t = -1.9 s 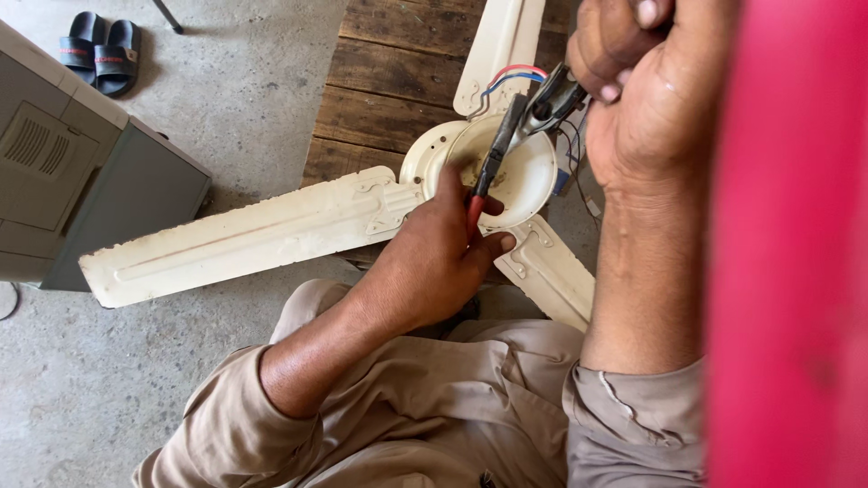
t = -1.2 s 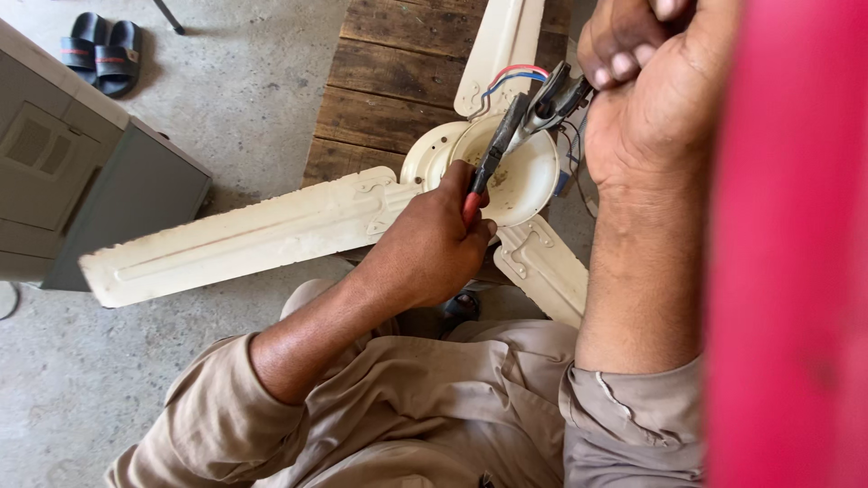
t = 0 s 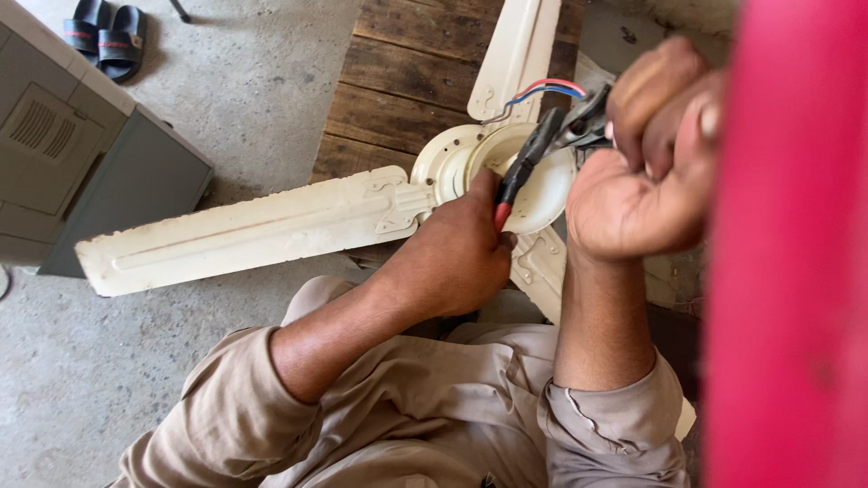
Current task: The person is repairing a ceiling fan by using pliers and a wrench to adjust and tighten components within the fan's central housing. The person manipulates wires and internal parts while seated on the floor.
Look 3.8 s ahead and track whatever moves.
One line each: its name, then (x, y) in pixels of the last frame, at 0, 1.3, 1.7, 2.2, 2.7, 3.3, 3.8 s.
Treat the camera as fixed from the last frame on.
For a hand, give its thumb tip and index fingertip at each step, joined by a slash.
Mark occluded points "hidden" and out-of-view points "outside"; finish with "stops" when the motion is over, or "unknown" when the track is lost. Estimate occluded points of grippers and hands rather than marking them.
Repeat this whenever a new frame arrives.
red-handled pliers: (519, 172) (524, 165) (523, 165) (517, 163) (523, 163) (525, 157) (517, 155)
steel wrench: hidden (553, 179) (614, 151) (693, 116) (641, 144) (654, 187) (659, 186)
right hand: (696, 113)/(650, 159) (516, 225)/(567, 181) (566, 138)/(574, 130) (656, 114)/(659, 104) (579, 136)/(589, 132) (590, 129)/(583, 137) (591, 137)/(592, 127)

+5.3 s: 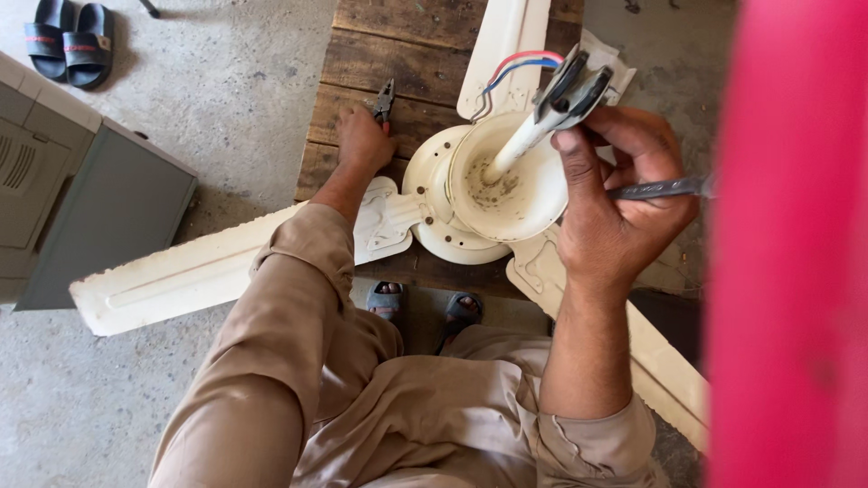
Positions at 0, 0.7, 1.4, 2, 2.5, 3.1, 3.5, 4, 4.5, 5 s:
red-handled pliers: (382, 111) (390, 132) stops
steel wrench: (654, 190) (667, 192) (665, 179) (679, 177) (693, 184) (695, 184) (679, 203) (683, 203) (686, 181) (699, 174)
metal shackle clamp with rubber spool: (572, 92) (575, 88) (561, 101) (569, 101) (571, 114) (574, 113) (566, 120) stops
left hand: (389, 134)/(364, 114) (402, 108)/(375, 97) (538, 209)/(513, 115) (528, 162)/(524, 92) (514, 145)/(537, 91) (528, 151)/(542, 91) (533, 147)/(538, 91) stops
right hand: (566, 126)/(583, 119) (573, 127)/(597, 116) (574, 116)/(579, 125) (571, 128)/(580, 121) (597, 133)/(587, 132) (594, 137)/(592, 126) (571, 148)/(596, 124) (571, 140)/(590, 127) (582, 136)/(580, 125) (596, 144)/(601, 117)

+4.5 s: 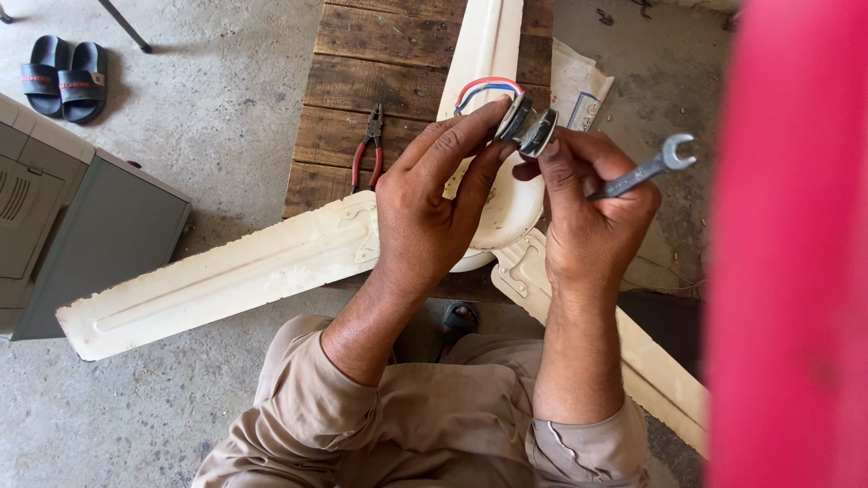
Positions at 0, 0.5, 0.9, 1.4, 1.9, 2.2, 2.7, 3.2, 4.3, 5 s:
steel wrench: (637, 175) (646, 167) (634, 190) (637, 184) (653, 181) (639, 187) (642, 173) (636, 197) (610, 221) (633, 185)
right hand: (544, 140)/(542, 131) (556, 146)/(559, 123) (536, 148)/(550, 130) (545, 139)/(546, 135) (563, 149)/(570, 123) (539, 146)/(553, 129) (564, 145)/(561, 127) (539, 149)/(557, 131) (545, 150)/(562, 142) (546, 138)/(548, 139)

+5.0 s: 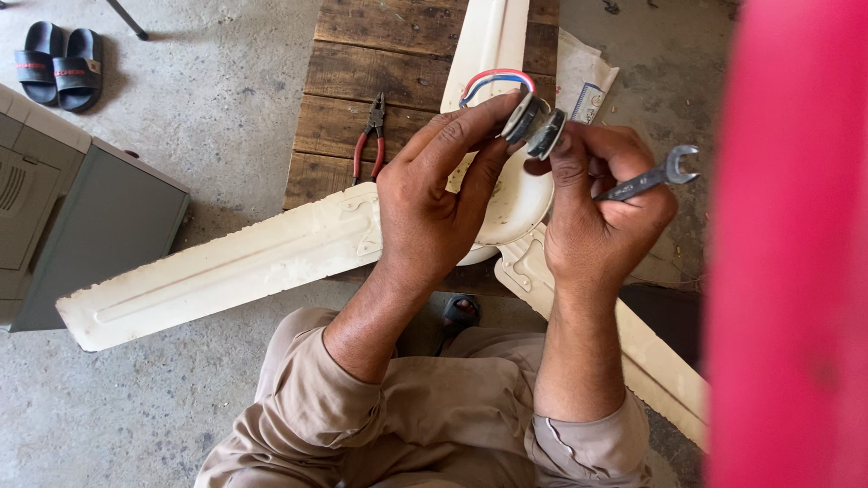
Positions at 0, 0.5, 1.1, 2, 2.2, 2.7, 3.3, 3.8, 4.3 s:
steel wrench: (642, 182) (654, 175) (638, 182) (602, 148) (608, 94) (602, 41) (642, 35) (630, 44) (575, 111)
metal shackle clamp with rubber spool: (534, 126) (531, 124) (536, 119) (527, 113) (530, 113) (514, 90) (558, 85) (550, 92) (511, 153)
left hand: (505, 141)/(506, 97) (503, 141)/(503, 102) (494, 110)/(500, 92) (494, 101)/(501, 92) (493, 98)/(499, 95) (479, 88)/(486, 92) (496, 85)/(488, 102) (469, 79)/(480, 114) (478, 92)/(494, 112)
right hand: (552, 132)/(554, 134) (553, 139)/(572, 133) (536, 144)/(555, 128) (519, 148)/(545, 114) (531, 141)/(553, 118) (540, 98)/(548, 68) (586, 113)/(569, 87) (573, 116)/(568, 92) (521, 180)/(522, 151)

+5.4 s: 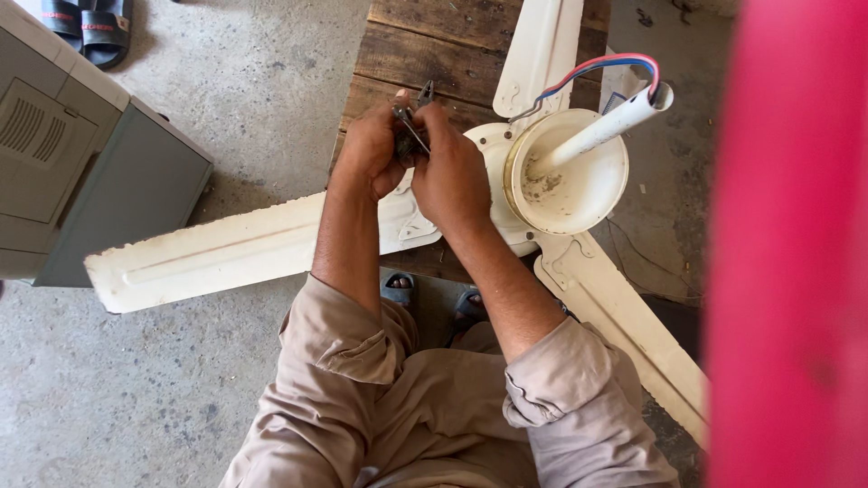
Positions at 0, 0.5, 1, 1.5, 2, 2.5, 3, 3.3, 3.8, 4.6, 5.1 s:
steel wrench: (415, 136) (433, 128) (436, 112) (412, 243) (425, 236) (438, 232) (441, 230) (453, 220) (465, 221) (433, 231) (433, 233)
metal shackle clamp with rubber spool: (404, 140) (403, 147) (397, 144) (393, 134) (389, 125) (386, 117) (387, 114) (387, 126) stops
left hand: (392, 99)/(417, 98) (394, 102)/(417, 111) (395, 111)/(418, 119) (403, 111)/(401, 99) (398, 114)/(409, 82) (396, 132)/(379, 106) (400, 126)/(374, 101) (395, 187)/(386, 189) (445, 219)/(428, 227) (405, 85)/(413, 87) (401, 67)/(411, 62)
right hand: (420, 153)/(419, 129) (420, 142)/(428, 123) (424, 118)/(430, 112) (410, 247)/(410, 234) (420, 240)/(423, 230) (428, 235)/(431, 226) (431, 234)/(435, 228) (437, 226)/(446, 220) (442, 226)/(468, 212) (410, 253)/(425, 225) (412, 259)/(426, 229)

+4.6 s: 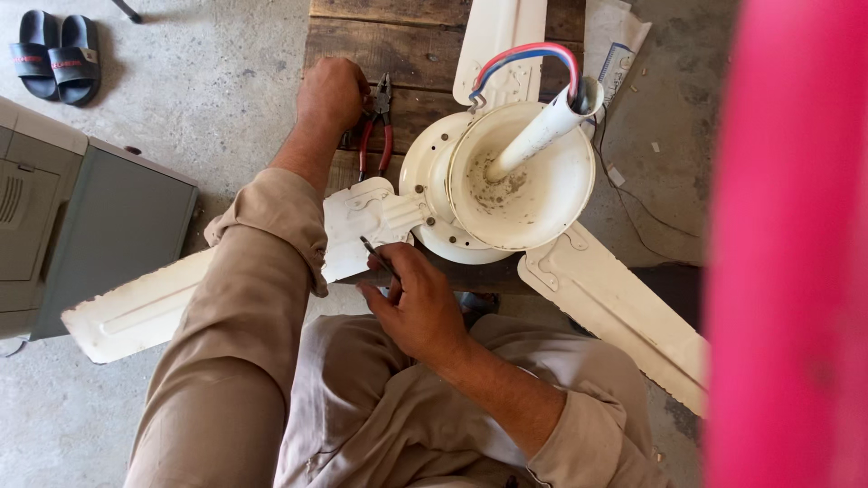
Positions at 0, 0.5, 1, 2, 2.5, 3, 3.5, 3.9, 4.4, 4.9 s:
steel wrench: (381, 262) (377, 268) (619, 274) (610, 191) (602, 202) (608, 220) (652, 222) (648, 256) stops
cream fan canopy cup: (521, 176) (521, 176) (521, 176) (514, 192) (514, 184) (519, 181) (541, 151) (535, 159) (540, 153) (540, 147)
left hand: (354, 92)/(364, 92) (342, 74)/(354, 67) (403, 199)/(389, 178) (487, 283)/(465, 149) (485, 271)/(464, 151) (488, 253)/(459, 149) (463, 252)/(445, 127) (491, 247)/(441, 127) (495, 236)/(440, 122) (497, 236)/(437, 119)
right hand: (359, 290)/(371, 256) (357, 300)/(368, 264) (591, 271)/(577, 245) (573, 190)/(581, 165) (557, 221)/(582, 156) (544, 276)/(603, 146) (574, 252)/(640, 161) (556, 273)/(637, 181) (567, 249)/(637, 178) (565, 246)/(640, 170)

